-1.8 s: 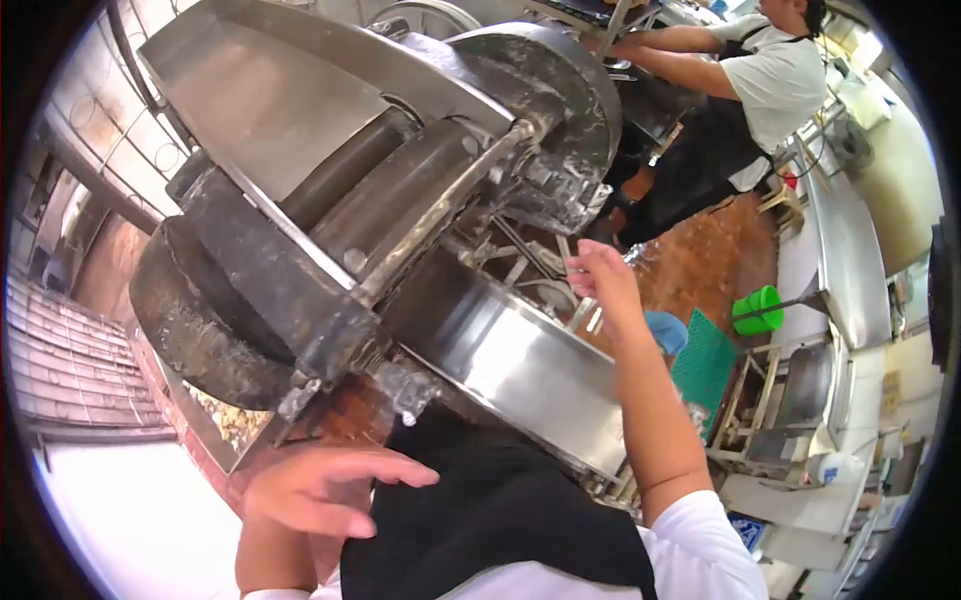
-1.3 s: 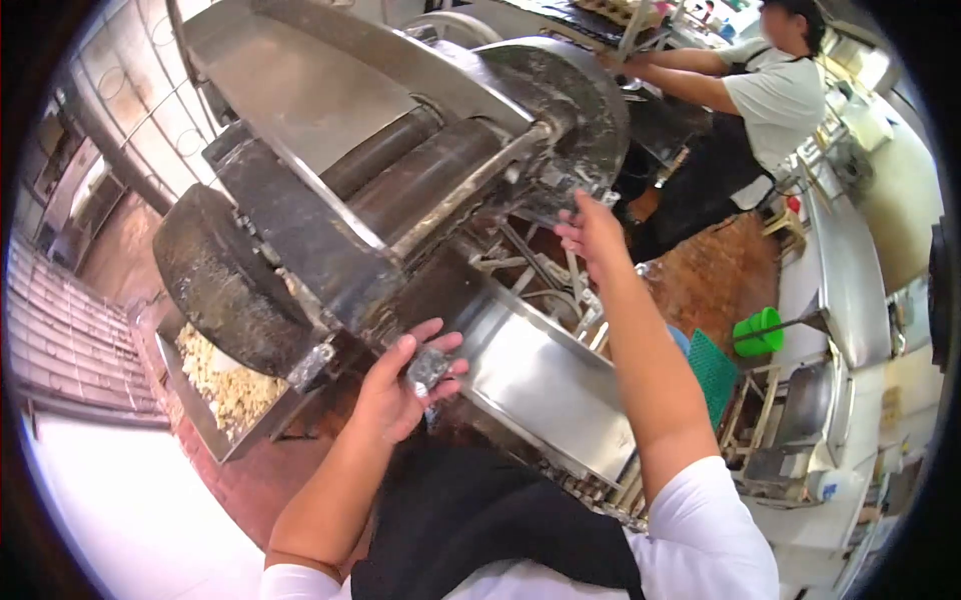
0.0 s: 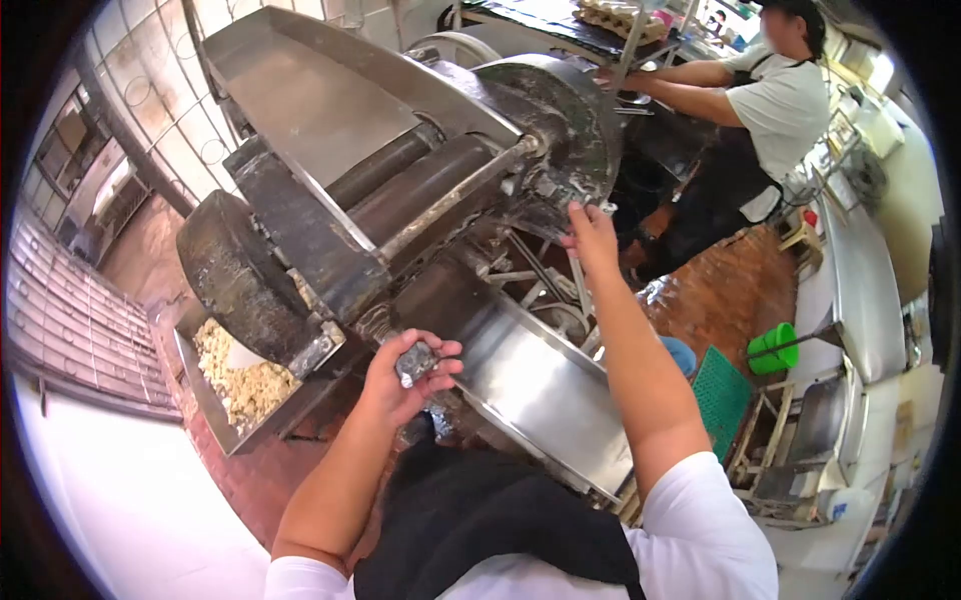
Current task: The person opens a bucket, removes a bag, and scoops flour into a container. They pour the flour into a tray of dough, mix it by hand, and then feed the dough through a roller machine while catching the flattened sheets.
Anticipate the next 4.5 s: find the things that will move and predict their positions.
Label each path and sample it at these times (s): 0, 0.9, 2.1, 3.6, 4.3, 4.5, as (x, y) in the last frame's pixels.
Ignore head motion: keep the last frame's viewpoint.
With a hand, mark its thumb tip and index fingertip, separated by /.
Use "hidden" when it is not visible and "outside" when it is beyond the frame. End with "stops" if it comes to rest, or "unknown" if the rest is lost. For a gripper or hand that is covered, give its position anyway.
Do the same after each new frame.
white plastic jug scoop: (242, 355) (242, 355) (213, 330) (269, 320) (256, 339) (245, 346)
crumbly yellow dough: (243, 382) (243, 382) (243, 382) (243, 382) (255, 347) (261, 353)
metal adjustment knob: (590, 211) (567, 236) hidden hidden hidden hidden
left hand: (410, 328)/(436, 341) (396, 328)/(433, 334) (232, 353)/(227, 345) (213, 361)/(211, 358) (246, 372)/(245, 381) (250, 381)/(248, 384)
right hand: (573, 201)/(582, 206) (557, 385)/(556, 387) (325, 433)/(337, 428) (275, 350)/(288, 340) (263, 365)/(281, 360) (254, 373)/(270, 370)

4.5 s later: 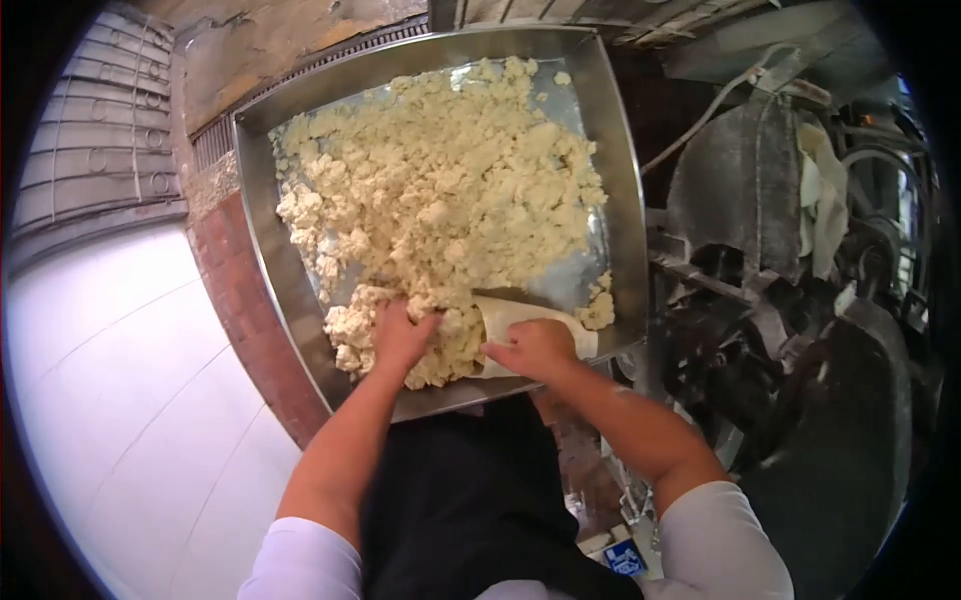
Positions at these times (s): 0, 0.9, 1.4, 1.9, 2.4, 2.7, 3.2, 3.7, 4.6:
white plastic jug scoop: (532, 333) (520, 333) (480, 348) (484, 332) (479, 363) (527, 440) outside hidden hidden
crumbly yellow dough: (435, 225) (434, 231) (430, 228) (432, 236) (432, 232) (470, 344) (521, 409) (634, 516) hidden
left hand: (435, 316)/(410, 300) (453, 355)/(445, 323) (366, 311)/(343, 300) (464, 328)/(423, 309) (453, 332)/(426, 308) (436, 362)/(451, 325) (278, 449)/(384, 352) outside/(596, 555) unknown
right hand: (489, 348)/(521, 347) (491, 363)/(518, 350) (448, 369)/(481, 362) (459, 347)/(482, 348) (461, 373)/(493, 364) (502, 384)/(536, 377) (596, 493)/(614, 475) (631, 593)/(640, 549) unknown

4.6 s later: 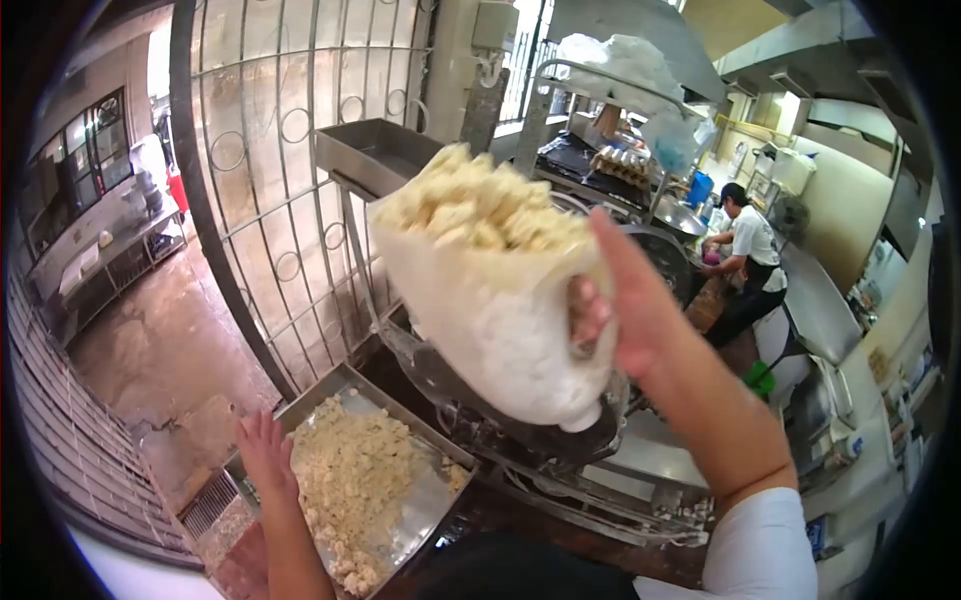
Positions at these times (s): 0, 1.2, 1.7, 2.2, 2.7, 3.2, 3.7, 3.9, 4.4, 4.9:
white plastic jug scoop: (503, 307) (585, 139) (498, 185) (416, 467) (411, 478) (387, 495) (392, 490) (385, 493) (396, 497) (394, 497)
crumbly yellow dough: (480, 210) (521, 227) stops
left hand: (233, 425)/(255, 409) (366, 505)/(378, 510) (344, 518)/(350, 522) (293, 527)/(306, 530) (315, 439)/(308, 447) (344, 474)/(333, 473) (327, 505)/(318, 506) (326, 496)/(314, 504) (375, 502)/(367, 507) (365, 490)/(353, 490)
right hand: (599, 214)/(583, 276) (547, 174)/(570, 151) (538, 128)/(557, 124) (380, 480)/(406, 465) (392, 489)/(413, 485) (374, 494)/(394, 494) (379, 504)/(400, 501) (370, 508)/(391, 506) (380, 512)/(398, 509) (381, 515)/(400, 512)

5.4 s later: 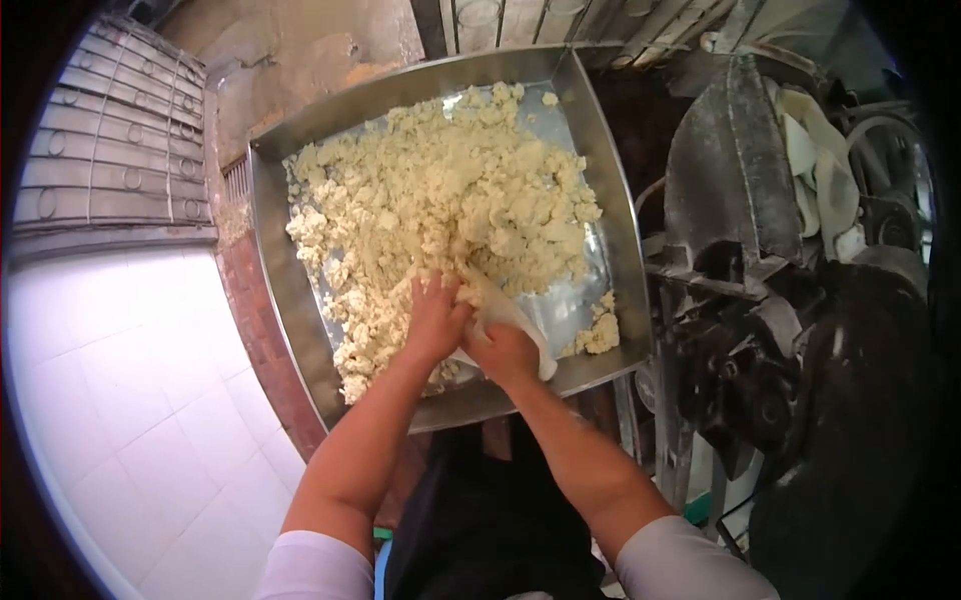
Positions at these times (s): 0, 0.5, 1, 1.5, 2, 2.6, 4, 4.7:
white plastic jug scoop: (500, 322) (492, 374) (522, 481) hidden hidden hidden hidden (793, 589)
left hand: (472, 301)/(461, 276) (270, 294)/(325, 268) unknown
right hand: (461, 333)/(488, 343) (504, 394)/(546, 403) (575, 595)/(588, 543) unknown

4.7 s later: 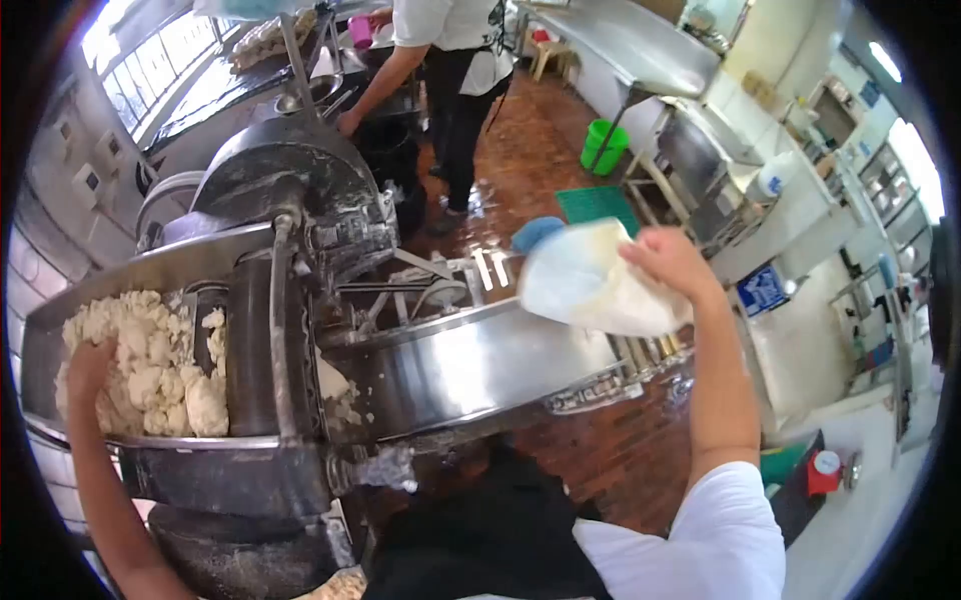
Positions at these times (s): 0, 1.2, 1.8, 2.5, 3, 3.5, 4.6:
white plastic jug scoop: (604, 282) (641, 313) stops
crumbly yellow dough: (147, 367) (148, 332) (147, 334) (144, 346) (140, 341) (129, 341) (149, 352)
flattened dough sheet: (333, 381) (333, 381) (333, 381) (333, 381) (333, 381) (345, 357) (373, 386)
left hand: (104, 332)/(95, 347) (217, 328)/(215, 367) (208, 304)/(220, 346) (170, 305)/(166, 336) (207, 305)/(198, 328) (209, 301)/(207, 321) (122, 292)/(107, 299)
right hand: (620, 253)/(645, 268) (621, 259)/(628, 270) (531, 344)/(545, 353) (540, 373)/(553, 375) (407, 352)/(417, 358) (270, 323)/(253, 343) (380, 360)/(376, 360)

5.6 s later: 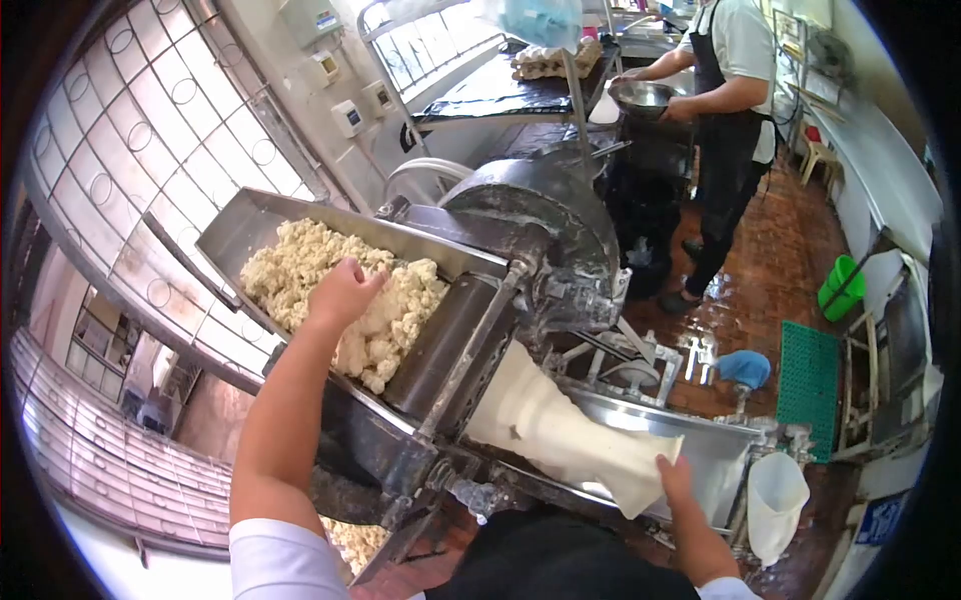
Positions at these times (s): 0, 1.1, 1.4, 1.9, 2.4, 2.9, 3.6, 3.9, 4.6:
crumbly yellow dough: (348, 297) (337, 289) (336, 286) (355, 322) (361, 307) (362, 305) (360, 300) (361, 291) (352, 282)
flattened dough sheet: (568, 435) (602, 421) (592, 417) (552, 417) (535, 415) (560, 425) (572, 438) (580, 442) (578, 428)
left hand: (386, 272)/(359, 281) (410, 284)/(401, 289) (411, 286)/(402, 293) (278, 262)/(267, 264) (372, 258)/(347, 258) (375, 278)/(362, 247) (397, 294)/(395, 249) (398, 269)/(384, 263) (428, 265)/(418, 278)
right hand: (659, 456)/(663, 453) (473, 333)/(445, 339) (490, 326)/(459, 329) (520, 377)/(516, 377) (546, 403)/(542, 400) (617, 437)/(613, 433) (659, 463)/(662, 458) (675, 466)/(681, 463) (520, 374)/(512, 380)

